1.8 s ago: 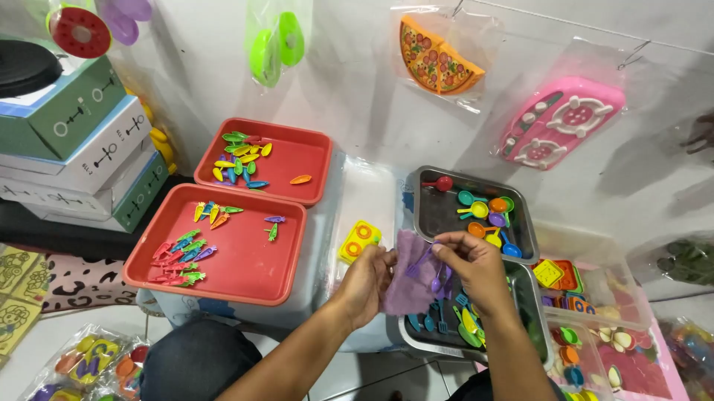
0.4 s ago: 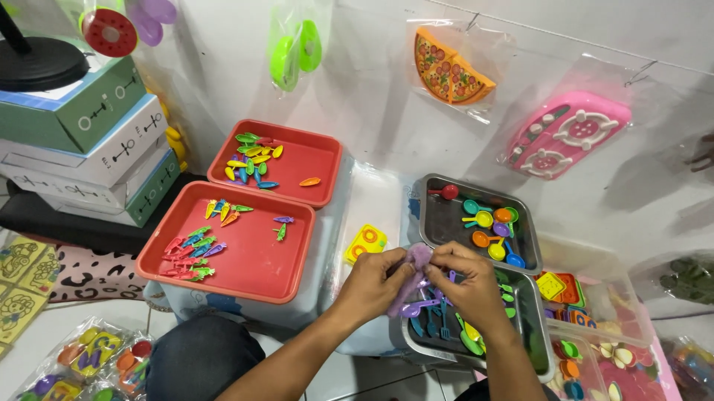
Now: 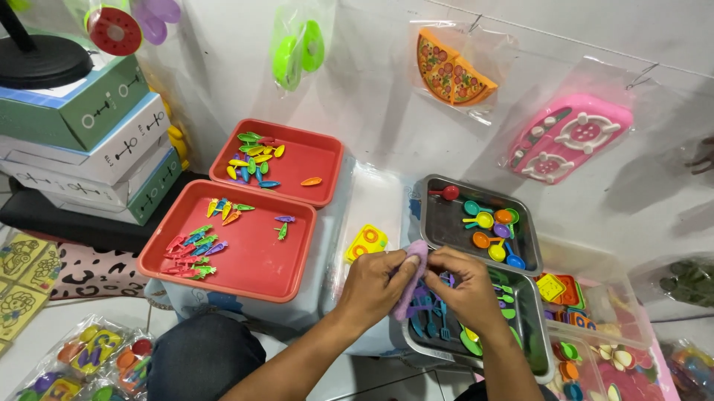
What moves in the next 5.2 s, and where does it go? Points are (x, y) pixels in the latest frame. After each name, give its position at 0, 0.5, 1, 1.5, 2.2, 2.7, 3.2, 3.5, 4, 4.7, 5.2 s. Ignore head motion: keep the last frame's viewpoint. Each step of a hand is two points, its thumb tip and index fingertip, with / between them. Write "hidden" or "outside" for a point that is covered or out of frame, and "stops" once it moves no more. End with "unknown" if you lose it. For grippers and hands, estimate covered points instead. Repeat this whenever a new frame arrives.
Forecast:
purple cloth: (412, 276) (412, 273) (424, 274) (427, 263) (413, 249) (402, 264) (391, 253) (404, 259) (408, 270) (405, 260) (408, 264)
purple toy utensil set: (424, 301) (427, 298) (442, 297) (447, 287) (447, 262) (448, 270) (419, 251) (432, 245) (430, 248) (427, 227) (426, 232)
left hand: (414, 263)/(405, 274) (411, 272)/(414, 240) (417, 290)/(428, 236) (418, 273)/(422, 262) (385, 241)/(414, 243) (388, 250)/(403, 256) (401, 249)/(406, 252) (376, 241)/(408, 250) (404, 247)/(413, 259) (410, 255)/(415, 243) (412, 253)/(415, 254)
right hand: (424, 279)/(418, 267) (426, 275)/(421, 265) (440, 266)/(437, 258) (452, 259)/(449, 252) (476, 245)/(477, 236) (476, 250)/(476, 241) (440, 265)/(435, 244) (453, 253)/(451, 247) (444, 256)/(440, 247) (424, 264)/(421, 258) (422, 266)/(437, 260)

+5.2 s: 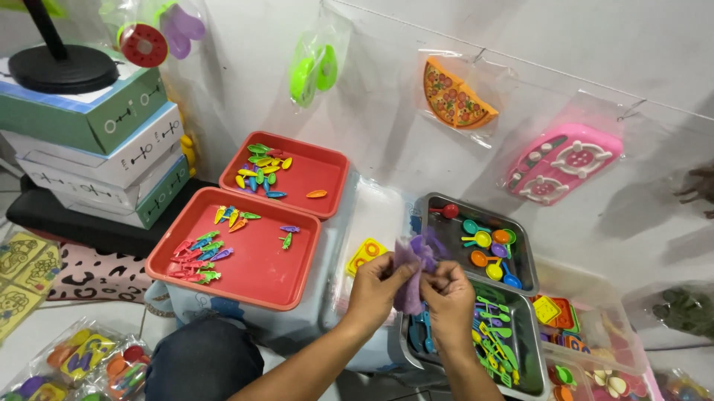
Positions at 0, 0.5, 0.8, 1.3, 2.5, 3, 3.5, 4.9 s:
purple cloth: (407, 278) (401, 273) (392, 260) (403, 290) (404, 279) (409, 307) (411, 302) (359, 244)
purple toy utensil set: (425, 250) (430, 249) (422, 253) (427, 265) (463, 270) (448, 282) (441, 278) (425, 278)
left hand: (412, 268)/(414, 269) (403, 264)/(410, 262) (388, 246)/(398, 245) (397, 274)/(416, 267) (395, 260)/(406, 259) (395, 280)/(403, 282) (389, 253)/(421, 275) (348, 208)/(359, 220)
right hand: (421, 282)/(435, 277) (415, 282)/(442, 258) (434, 272)/(436, 261) (446, 272)/(444, 260) (479, 259)/(478, 239) (434, 284)/(438, 263) (425, 280)/(437, 251) (426, 277)/(429, 264)

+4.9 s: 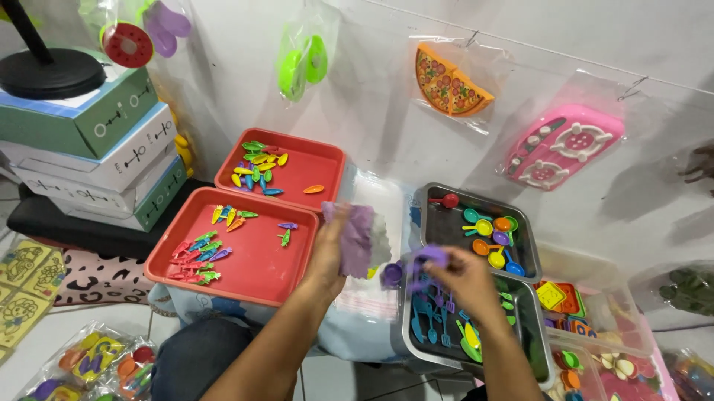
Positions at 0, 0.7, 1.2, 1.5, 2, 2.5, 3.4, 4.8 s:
purple cloth: (355, 237) (393, 252) (403, 256) (410, 277) (415, 277) (414, 285) (407, 264) (369, 226)
purple toy utensil set: (425, 267) (382, 215) stops
left hand: (342, 202)/(355, 213) (405, 257)/(400, 245) (406, 258)/(403, 250) (414, 266)/(418, 238) (414, 265)/(414, 258) (420, 273)/(420, 260) (401, 241)/(401, 243) (365, 223)/(371, 227)
right hand: (426, 266)/(428, 253) (403, 277)/(409, 246) (424, 267)/(422, 244) (431, 260)/(430, 252) (437, 256)/(431, 252) (427, 264)/(421, 252) (447, 249)/(437, 242) (490, 252)/(488, 248)

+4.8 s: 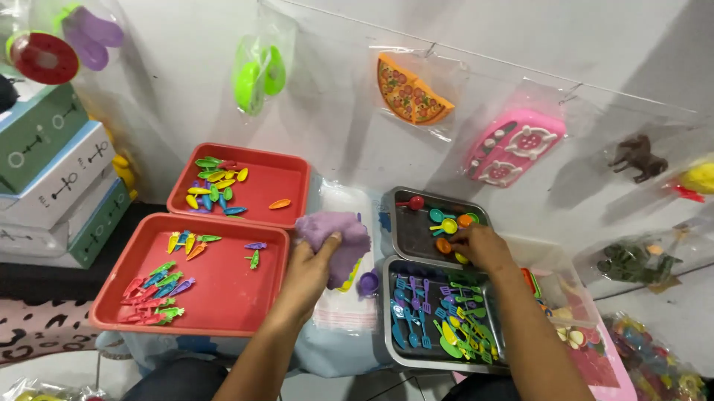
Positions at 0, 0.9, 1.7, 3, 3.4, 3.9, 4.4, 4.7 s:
purple cloth: (338, 241) (397, 241) (414, 241) (390, 270) (385, 247) (385, 252) (403, 268) (399, 254)
orange toy pan: (444, 245) (398, 230) (418, 242) hidden (399, 260) (389, 253) (413, 254) (427, 255)
left hand: (334, 238)/(340, 241) (393, 249)/(404, 231) (410, 235)/(411, 219) (374, 266)/(385, 255) (378, 249)/(381, 237) (383, 253)/(394, 261) (399, 274)/(405, 273) (395, 261)/(388, 268)
right hand: (455, 248)/(452, 243) (409, 255)/(403, 247) (439, 250)/(430, 242) (406, 284)/(408, 290) (405, 267)/(397, 257) (394, 280)/(388, 265) (418, 271)/(416, 257) (432, 247)/(429, 235)

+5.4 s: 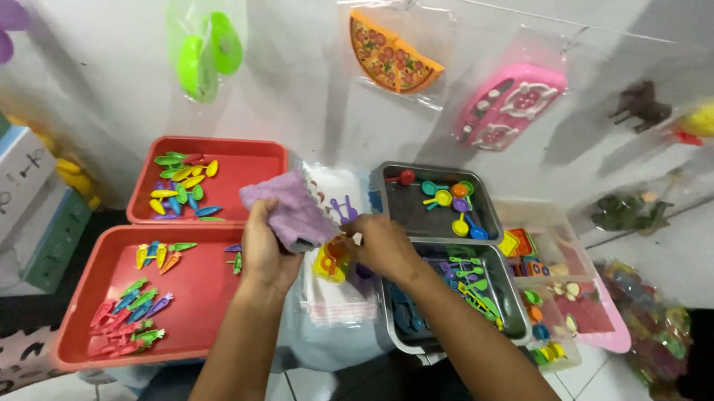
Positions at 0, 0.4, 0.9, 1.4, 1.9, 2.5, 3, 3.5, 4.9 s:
purple cloth: (292, 209) (274, 190) (152, 178) (67, 207) (66, 206) (334, 238) (355, 240) (360, 239) (377, 236)
green toy vegetable pair: (190, 194) (190, 194) (190, 194) (190, 194) (181, 192) (351, 224) (371, 236) (374, 232) (388, 236)
left hand: (272, 195)/(281, 188) (257, 177)/(265, 169) (122, 178)/(136, 170) (13, 201)/(35, 195) (16, 199)/(40, 197) (341, 226)/(342, 226) (367, 239)/(362, 236) (365, 236)/(370, 237) (368, 240)/(381, 253)
right hand: (347, 239)/(344, 232) (494, 218)/(488, 199) (454, 252)/(424, 220) (249, 202)/(232, 201) (196, 193)/(193, 190) (364, 243)/(355, 228) (376, 246)/(379, 221) (376, 251)/(388, 229) (386, 248)/(389, 242)

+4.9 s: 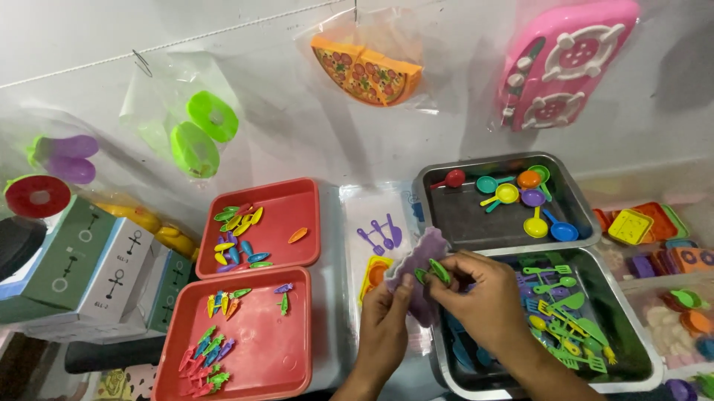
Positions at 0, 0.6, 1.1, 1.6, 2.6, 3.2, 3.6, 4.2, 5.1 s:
purple cloth: (419, 274) (423, 279) (417, 287) (416, 294) (427, 291) (421, 302) (422, 304) (416, 292) (418, 285)
left hand: (408, 281)/(428, 293) (411, 282)/(426, 300) (408, 282)/(418, 297) (396, 272)/(414, 290) (396, 271)/(422, 284) (409, 281)/(423, 284) (411, 284)/(425, 293) (413, 285)/(424, 293) (373, 284)/(415, 262)
right hand: (432, 287)/(434, 280) (435, 282)/(439, 271) (429, 287)/(435, 275) (437, 279)/(428, 260) (443, 270)/(442, 250) (430, 284)/(429, 268) (435, 280)/(434, 264) (436, 285)/(437, 269) (450, 263)/(451, 258)

